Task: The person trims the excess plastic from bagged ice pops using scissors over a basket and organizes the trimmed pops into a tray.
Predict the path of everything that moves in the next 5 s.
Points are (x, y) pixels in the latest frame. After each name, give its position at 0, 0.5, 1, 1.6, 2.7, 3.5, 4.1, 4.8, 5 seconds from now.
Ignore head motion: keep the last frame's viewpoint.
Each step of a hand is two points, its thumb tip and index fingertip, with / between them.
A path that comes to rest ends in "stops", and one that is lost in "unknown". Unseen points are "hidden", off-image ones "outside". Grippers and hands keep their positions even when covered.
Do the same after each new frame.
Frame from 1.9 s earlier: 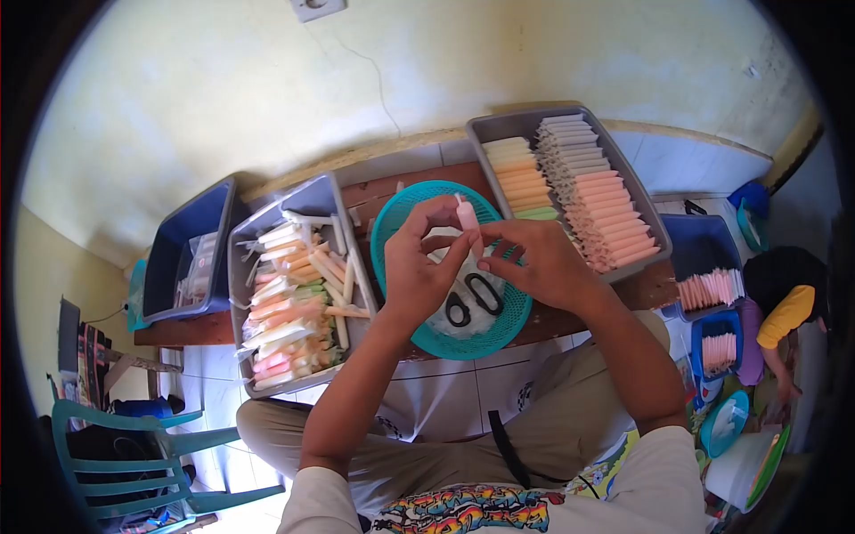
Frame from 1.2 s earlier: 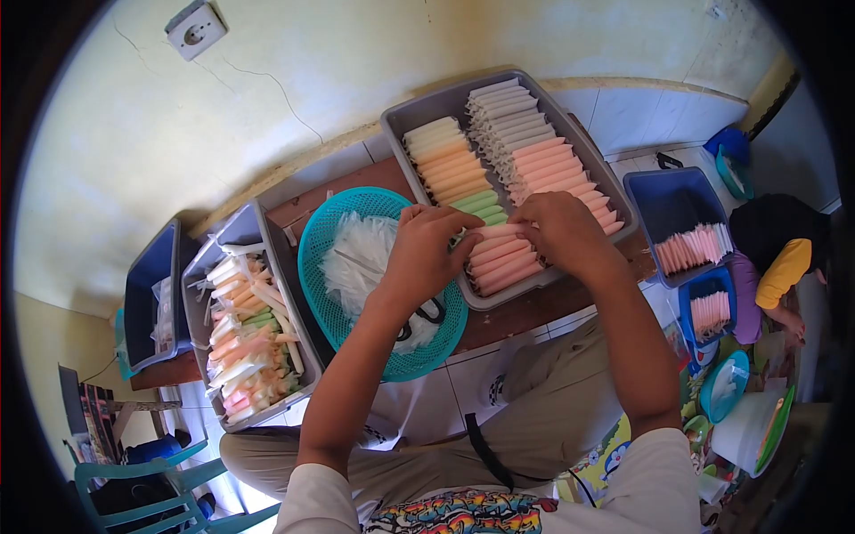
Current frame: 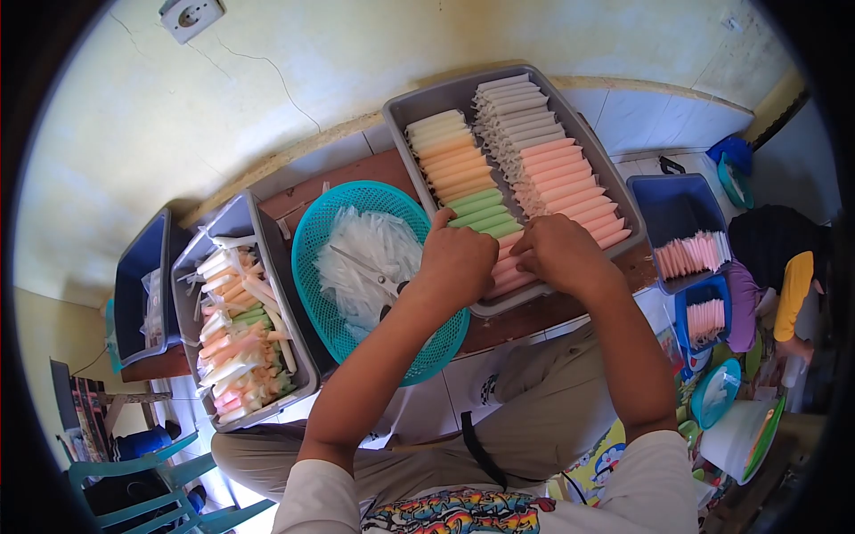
pink ice pop: (506, 242) (506, 242) (508, 241) (488, 253) stops
left hand: (475, 280)/(480, 267) (476, 277)/(481, 263) (486, 270)/(489, 257) (422, 245)/(421, 225) (207, 316)/(200, 307) (205, 316)/(208, 306) (206, 312)/(206, 304) (191, 311)/(195, 304) (192, 310)/(190, 302)
right hand: (524, 265)/(519, 254) (529, 262)/(523, 245) (528, 261)/(524, 241) (456, 224)/(452, 193) (219, 324)/(206, 302) (209, 314)/(213, 302) (211, 311)/(215, 298) (208, 313)/(211, 300) (203, 313)/(205, 300)

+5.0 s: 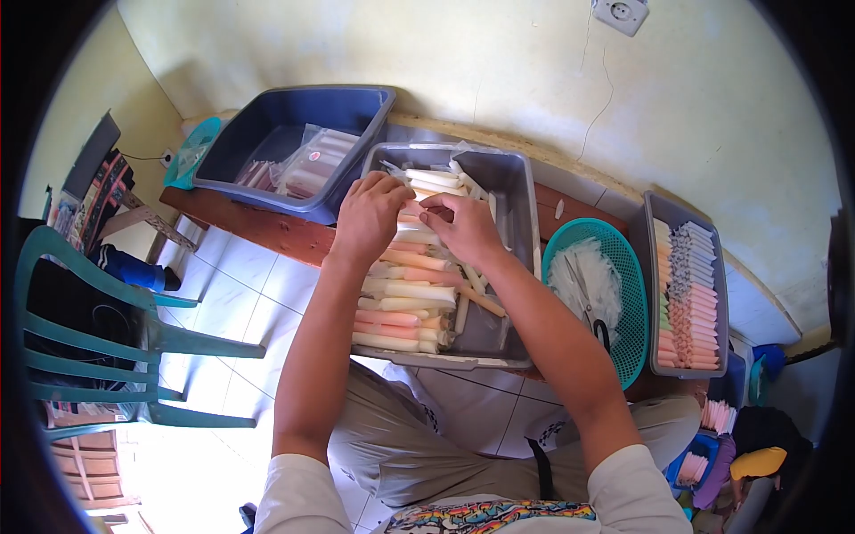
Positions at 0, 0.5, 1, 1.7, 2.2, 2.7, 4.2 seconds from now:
pink ice pop: (407, 207) (407, 198) (416, 194) (510, 231) (588, 289) (579, 290) (562, 266)
left hand: (402, 204)/(409, 196) (400, 200)/(407, 187) (405, 198)/(411, 186) (494, 239)/(511, 224) (583, 300)/(607, 284) (563, 296)/(592, 283) (553, 276)/(568, 258)
right hand: (420, 218)/(423, 206) (424, 206)/(422, 195) (433, 194)/(432, 182) (538, 238)/(535, 222) (608, 295)/(608, 280) (611, 300)/(611, 289) (584, 347)/(602, 310)

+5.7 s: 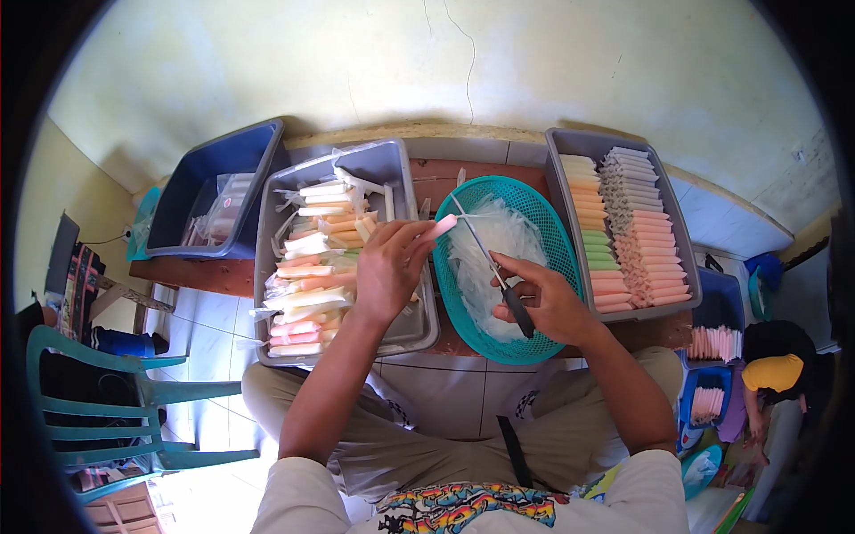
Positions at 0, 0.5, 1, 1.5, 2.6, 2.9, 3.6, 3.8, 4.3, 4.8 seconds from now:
pink ice pop: (434, 230) (444, 239) (444, 238) (441, 238) (448, 241) (455, 243) (598, 218) (618, 228) (617, 265) (608, 276)
left hand: (431, 244)/(430, 222) (437, 253)/(441, 230) (431, 248)/(445, 226) (434, 250)/(440, 230) (438, 253)/(446, 232) (444, 258)/(451, 236) (595, 235)/(588, 197) (618, 236)/(609, 207) (604, 265)/(606, 257) (595, 274)/(591, 276)
right hand: (493, 319)/(490, 252) (488, 314)/(490, 251) (488, 317)/(490, 255) (487, 315)/(495, 256) (501, 309)/(503, 256) (498, 311)/(500, 258) (595, 255)/(596, 227) (620, 252)/(617, 237) (630, 265)/(625, 262) (620, 280)/(616, 272)

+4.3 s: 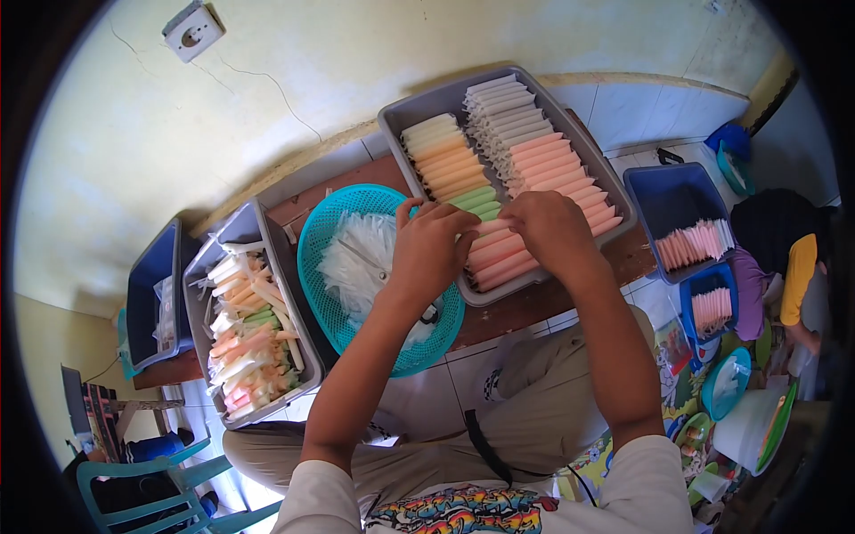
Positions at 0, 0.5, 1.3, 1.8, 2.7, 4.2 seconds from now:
pink ice pop: (490, 227) (494, 240) (493, 240) (493, 239) (478, 247) (478, 247)
left hand: (473, 233)/(473, 224) (474, 245)/(473, 248) (475, 246)/(469, 251) (477, 245)/(470, 250) (432, 227)/(433, 209) (204, 327)/(197, 315)
right hand: (512, 218)/(508, 215) (516, 236)/(510, 228) (518, 231)/(507, 231) (516, 234)/(505, 235) (474, 197)/(463, 177) (213, 325)/(201, 310)

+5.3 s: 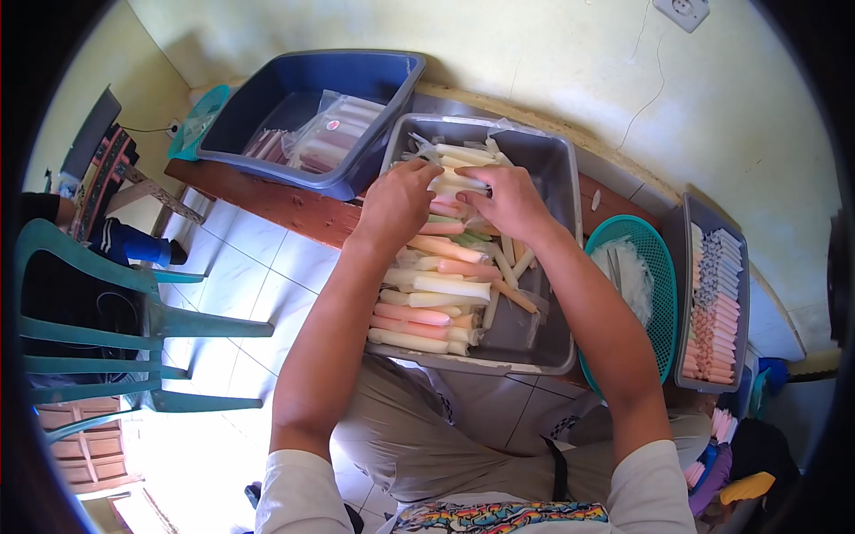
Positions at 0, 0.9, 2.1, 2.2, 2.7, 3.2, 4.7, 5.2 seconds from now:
green ice pop: (440, 220) (440, 220) (438, 221) (437, 220) (439, 213) (450, 189) (629, 297) (623, 291)
left hand: (429, 194)/(436, 173) (412, 223)/(421, 210) (412, 219)/(421, 211) (412, 221)/(422, 212) (423, 220)/(425, 206) (437, 196)/(438, 181) (616, 306)/(633, 289) (610, 299)/(626, 283)
right hand: (459, 198)/(458, 172) (462, 216)/(461, 201) (476, 229)/(470, 216) (474, 232)/(469, 218) (472, 211)/(468, 203) (490, 191)/(490, 184) (658, 309)/(659, 303) (660, 306)/(665, 292)

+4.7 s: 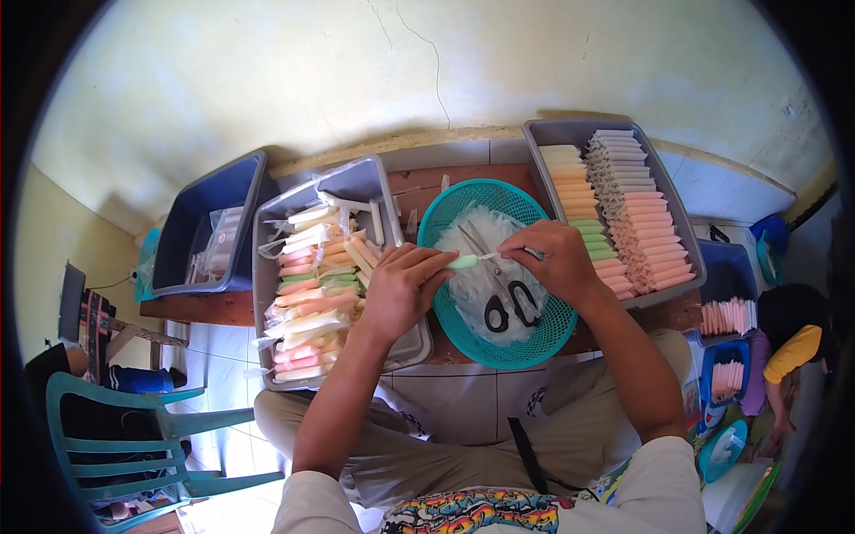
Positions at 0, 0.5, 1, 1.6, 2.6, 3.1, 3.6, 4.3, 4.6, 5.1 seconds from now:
green ice pop: (454, 263) (444, 261) (437, 256) (434, 254) stops
left hand: (450, 277)/(455, 253) (440, 274)/(443, 252) (435, 269)/(435, 248) (433, 268)/(431, 246) (423, 262)/(421, 242) stops
right hand: (506, 256)/(503, 249) (507, 251)/(501, 236) (500, 312)/(503, 267) (499, 313)/(506, 259) (480, 341)/(475, 260) (481, 338)/(474, 259) stops

